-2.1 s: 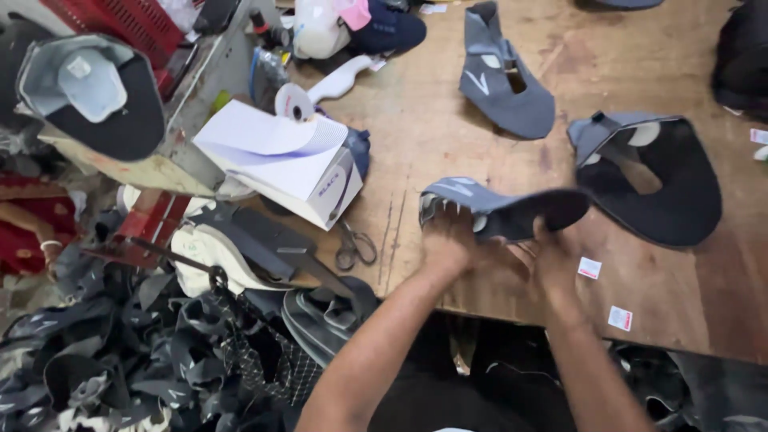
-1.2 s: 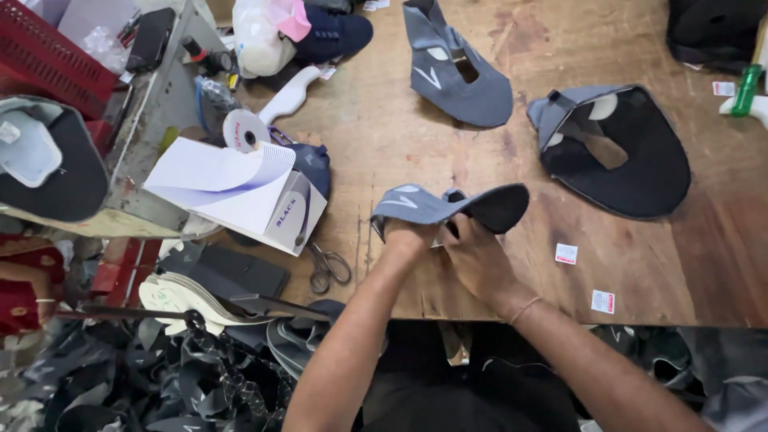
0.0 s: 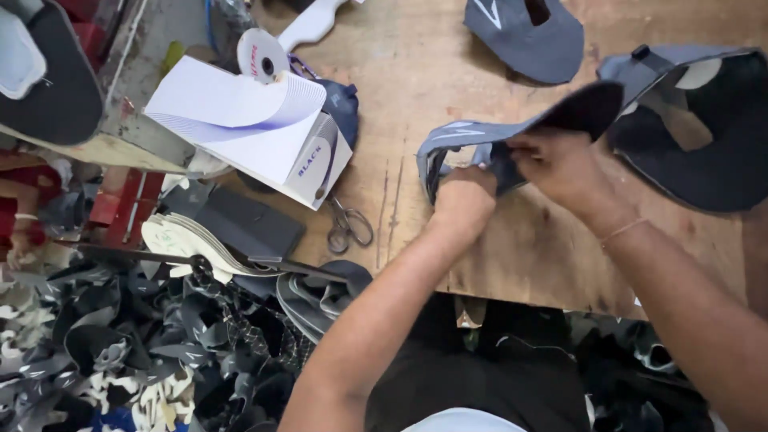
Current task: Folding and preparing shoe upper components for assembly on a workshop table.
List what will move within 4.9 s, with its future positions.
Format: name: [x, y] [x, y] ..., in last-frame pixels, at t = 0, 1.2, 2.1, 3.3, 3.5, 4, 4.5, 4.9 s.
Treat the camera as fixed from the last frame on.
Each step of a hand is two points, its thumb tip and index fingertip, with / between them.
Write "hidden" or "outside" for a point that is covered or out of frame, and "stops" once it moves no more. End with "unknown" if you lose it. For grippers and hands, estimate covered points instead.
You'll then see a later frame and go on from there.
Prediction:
grey shoe upper with white logo: [516, 138] [503, 166] [477, 182] [491, 186] [477, 187] [485, 195] [431, 165] [422, 172]
left hand: [483, 186]/[481, 187] [488, 244]/[471, 190] [458, 207]/[456, 179] [447, 242]/[445, 237] [419, 182]/[437, 130] [438, 227]/[433, 210] [430, 186]/[436, 183] [438, 180]/[440, 171]
right hand: [517, 159]/[510, 140] [484, 173]/[471, 159] [479, 213]/[462, 197] [471, 227]/[462, 195] [455, 227]/[454, 189] [452, 226]/[454, 192] [475, 197]/[474, 194] [467, 195]/[462, 190]

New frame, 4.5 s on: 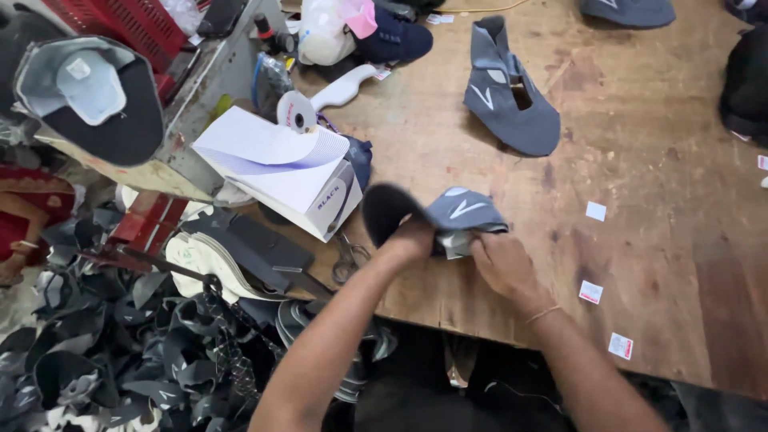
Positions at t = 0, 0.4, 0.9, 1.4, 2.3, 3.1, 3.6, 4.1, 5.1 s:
grey shoe upper with white logo: [434, 216] [426, 220] [435, 223] [443, 218] [430, 244] [438, 240] [484, 248] [507, 265] [475, 267]
left hand: [432, 235]/[437, 233] [440, 229]/[442, 221] [438, 232]/[441, 217] [451, 236]/[453, 225] [446, 251]/[451, 228] [449, 240]/[444, 216] [468, 370]/[468, 335] [459, 262]/[463, 237] [427, 282]/[422, 261]
right hand: [472, 245]/[471, 243] [465, 242]/[461, 238] [454, 244]/[460, 238] [466, 250]/[466, 246] [459, 295]/[461, 256] [464, 262]/[469, 258] [487, 261]/[480, 235] [469, 320]/[484, 274] [439, 319]/[440, 275]

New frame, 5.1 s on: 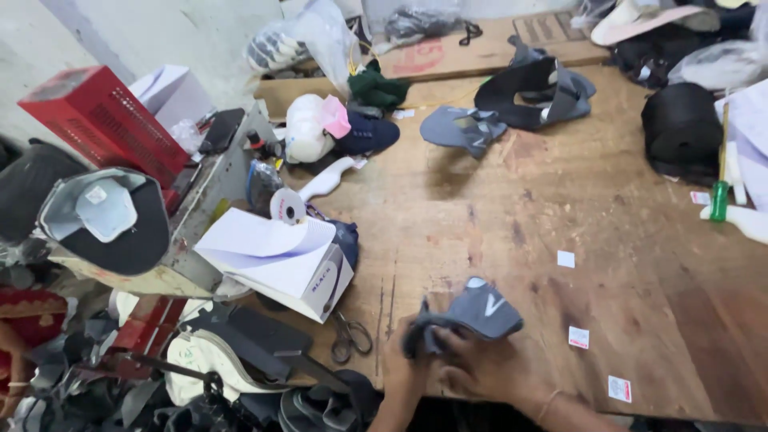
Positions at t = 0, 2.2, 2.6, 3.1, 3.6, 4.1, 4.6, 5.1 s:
grey shoe upper with white logo: [466, 317] [479, 141] stops
grey shoe upper with white logo: [535, 95] [556, 249] [502, 262] [509, 280] [511, 291] [524, 307] [507, 288] [477, 251]
left hand: [425, 338]/[418, 318] [507, 321]/[492, 308] [455, 297]/[453, 275] [455, 337]/[456, 294] [460, 345]/[470, 318] [462, 313]/[473, 291] [585, 429]/[569, 429] [483, 292]/[480, 287]
right hand: [440, 374]/[436, 330] [578, 327]/[580, 318] [511, 407]/[503, 371] [466, 343]/[470, 305] [492, 396]/[501, 348] [512, 317]/[537, 299] [499, 286]/[524, 294] [467, 335]/[470, 311]

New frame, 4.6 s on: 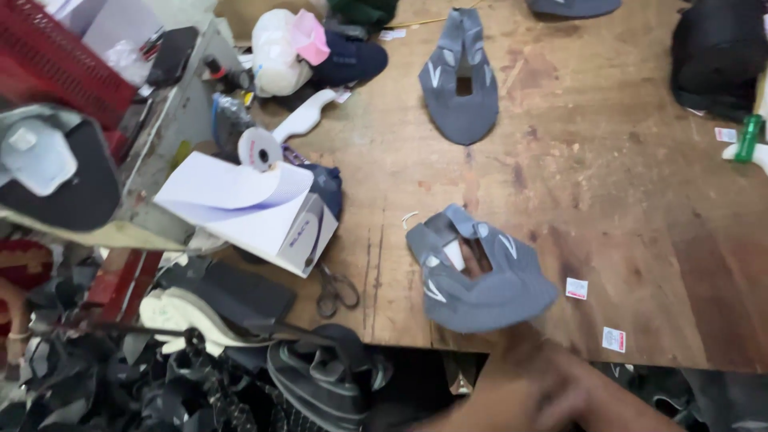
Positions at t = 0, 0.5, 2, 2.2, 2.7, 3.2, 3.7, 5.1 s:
grey shoe upper with white logo: [478, 271] [441, 222] [440, 241] [436, 245] [435, 234] [440, 265] [434, 263] [466, 330]
left hand: [556, 381]/[541, 381] [462, 251]/[459, 246] [454, 268]/[458, 261] [460, 265]/[459, 263] [451, 255]/[453, 252] [453, 269]/[466, 264] [451, 269]/[465, 260] [476, 344]/[475, 302]
right hand: [477, 246]/[502, 252] [444, 300]/[447, 275] [444, 306]/[456, 284] [446, 313]/[453, 280] [443, 330]/[451, 287] [432, 330]/[441, 280] [440, 305]/[446, 267] [486, 330]/[482, 299]

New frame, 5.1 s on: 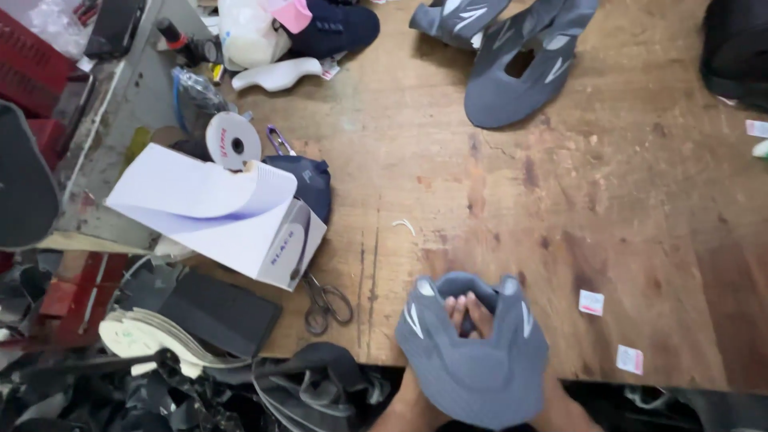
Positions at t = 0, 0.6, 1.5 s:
grey shoe upper with white logo: [473, 346] [480, 332] [485, 255]
left hand: [484, 362]/[485, 318] [474, 334]/[459, 289] [482, 300]/[458, 271]
right hand: [494, 342]/[491, 311] [490, 334]/[483, 294] [518, 323]/[507, 298]

